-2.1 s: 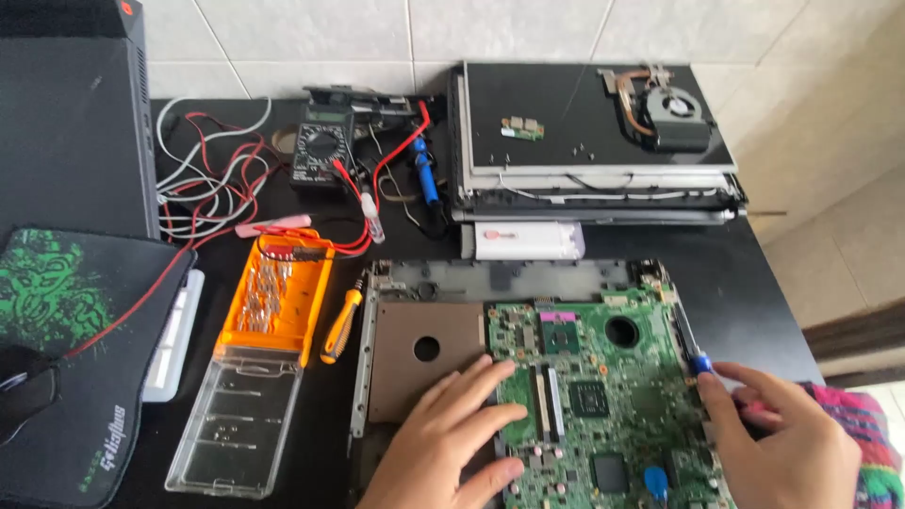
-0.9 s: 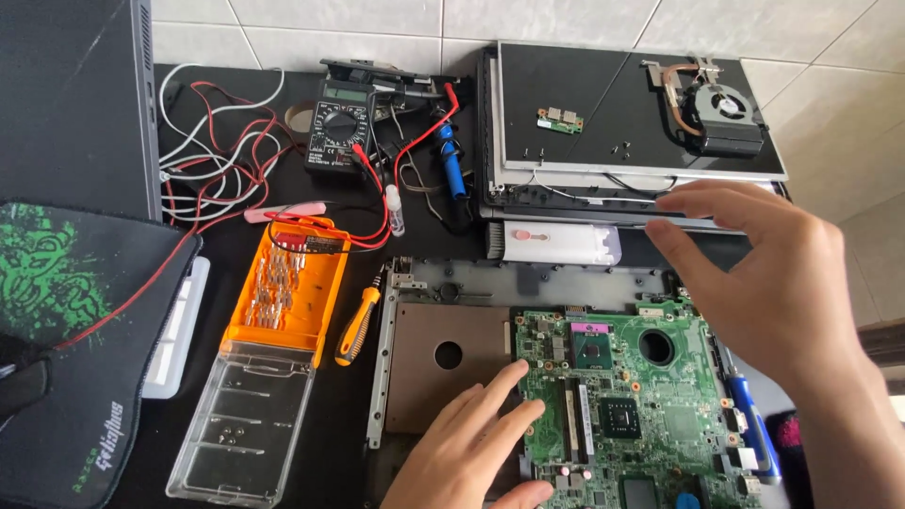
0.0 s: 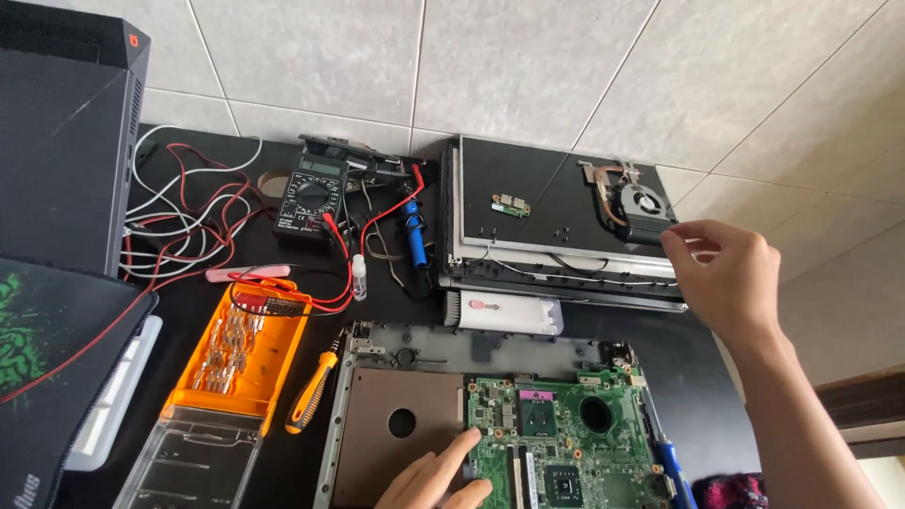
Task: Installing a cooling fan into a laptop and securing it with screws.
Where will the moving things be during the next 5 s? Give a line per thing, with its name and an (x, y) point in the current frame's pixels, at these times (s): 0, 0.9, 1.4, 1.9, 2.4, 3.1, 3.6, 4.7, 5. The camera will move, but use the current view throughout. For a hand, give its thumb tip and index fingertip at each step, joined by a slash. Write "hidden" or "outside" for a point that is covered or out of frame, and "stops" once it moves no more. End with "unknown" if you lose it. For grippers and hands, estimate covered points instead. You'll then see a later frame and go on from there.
cooling fan with copper heat pipe: (635, 204) (630, 200) (632, 205) (691, 189) (621, 403) (598, 425) stops
left hand: outside/(490, 498) (485, 502)/(493, 483) outside/(493, 488) outside/(493, 486) outside/(491, 491) stops
right hand: (670, 236)/(669, 239) (607, 195)/(656, 193) (615, 208)/(674, 203) (679, 192)/(712, 168) (642, 450)/(614, 344) (621, 464)/(582, 388) (623, 467)/(585, 402) stops

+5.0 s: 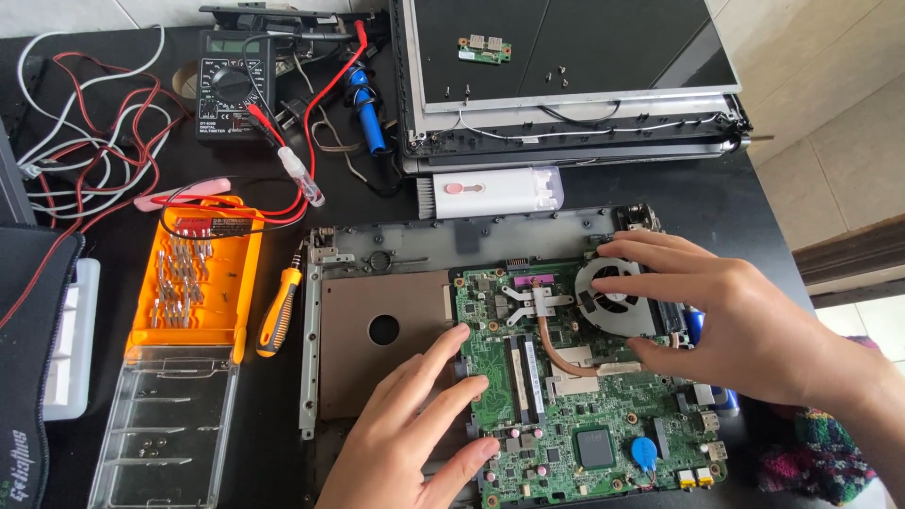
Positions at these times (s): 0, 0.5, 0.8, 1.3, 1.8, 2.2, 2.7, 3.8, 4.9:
orange and black screwdriver: (280, 308) (280, 308) (280, 308) (280, 308) (280, 308) (280, 308) (280, 308) (281, 308) (480, 341)
left hand: (493, 440)/(484, 388) (491, 436)/(485, 387) (493, 437)/(486, 385) (492, 439)/(487, 381) (494, 445)/(489, 388) (495, 441)/(490, 389) (494, 448)/(484, 393) (273, 348)/(243, 310) (459, 366)/(468, 327)
right hand: (637, 344)/(590, 285) (636, 349)/(586, 286) (620, 369)/(604, 262) (717, 398)/(772, 316) (656, 425)/(731, 300) (606, 397)/(626, 286) (704, 400)/(705, 326) (693, 379)/(712, 317) (688, 380)/(708, 327)

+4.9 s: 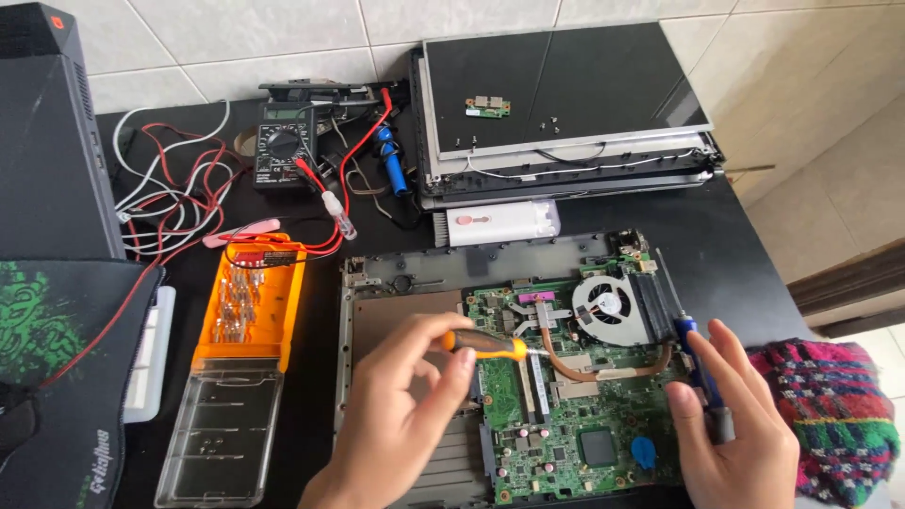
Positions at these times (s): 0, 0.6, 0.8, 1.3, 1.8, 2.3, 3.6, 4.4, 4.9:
orange and black screwdriver: (489, 345) (520, 246) (520, 257) (527, 271) (526, 273) (528, 273) (526, 273) (536, 283) (538, 284)
left hand: (470, 358)/(478, 329) (505, 223)/(512, 235) (535, 249)/(521, 237) (551, 278)/(537, 266) (547, 277)/(538, 267) (547, 275)/(535, 265) (542, 277)/(533, 259) (565, 293)/(561, 283) (570, 295)/(563, 289)
right hand: (676, 380)/(693, 334) (575, 280)/(565, 243) (577, 273)/(568, 258) (578, 271)/(569, 261) (579, 271)/(568, 263) (579, 269)/(567, 263) (568, 277)/(565, 262) stops

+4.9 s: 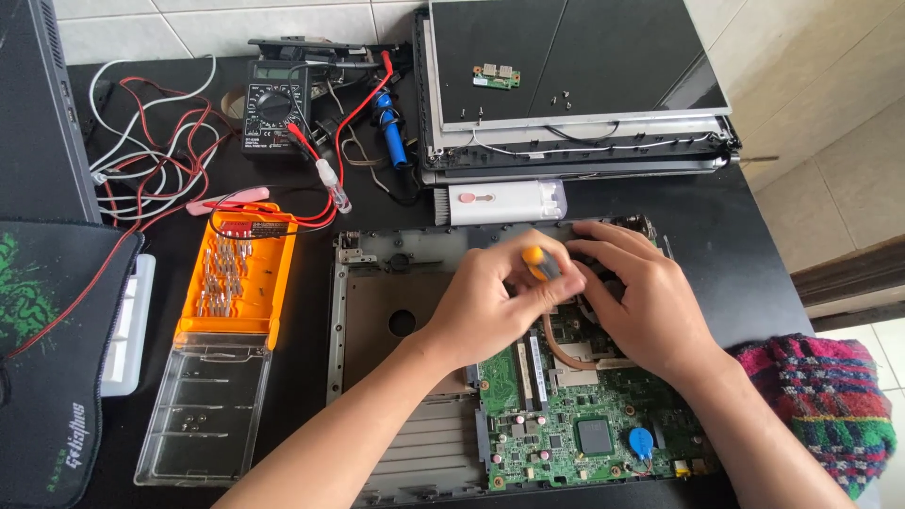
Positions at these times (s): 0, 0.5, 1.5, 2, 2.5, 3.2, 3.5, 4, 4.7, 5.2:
orange and black screwdriver: (544, 267) (531, 253) (534, 256) (534, 257) (533, 259) (529, 265) (532, 267) (529, 281) (509, 262) (503, 276)
left hand: (579, 280)/(571, 273) (567, 264)/(561, 264) (566, 269)/(562, 270) (568, 269)/(562, 271) (563, 270)/(560, 270) (560, 276)/(562, 277) (563, 281)/(561, 277) (572, 281)/(565, 286) (553, 257)/(547, 281) (561, 262)/(543, 291)

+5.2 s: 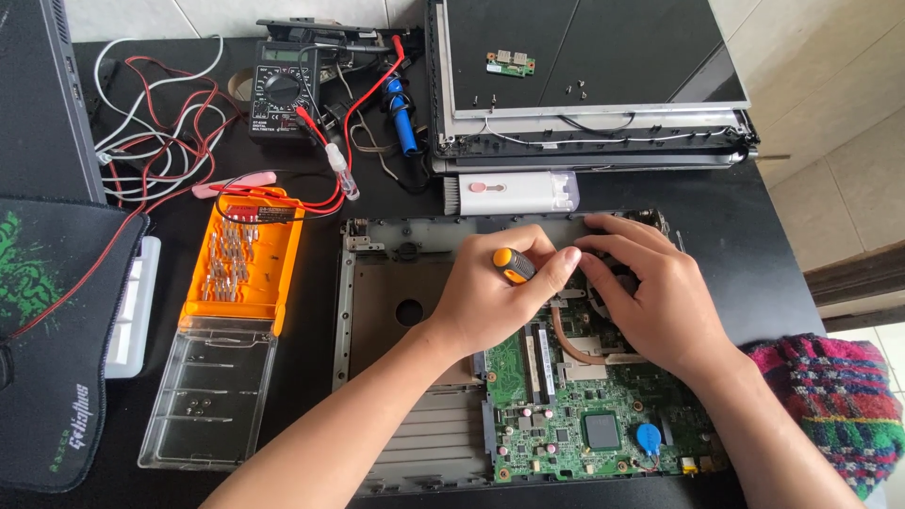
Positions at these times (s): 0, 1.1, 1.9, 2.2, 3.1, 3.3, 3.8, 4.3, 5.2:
orange and black screwdriver: (516, 267) (521, 277) stops
left hand: (576, 254)/(557, 283) (582, 265)/(566, 287) (584, 267)/(567, 297) (578, 268)/(570, 296) (576, 264)/(569, 294) (578, 265)/(568, 296) (584, 271)/(570, 300) (581, 268)/(570, 297) (578, 266)/(567, 297)

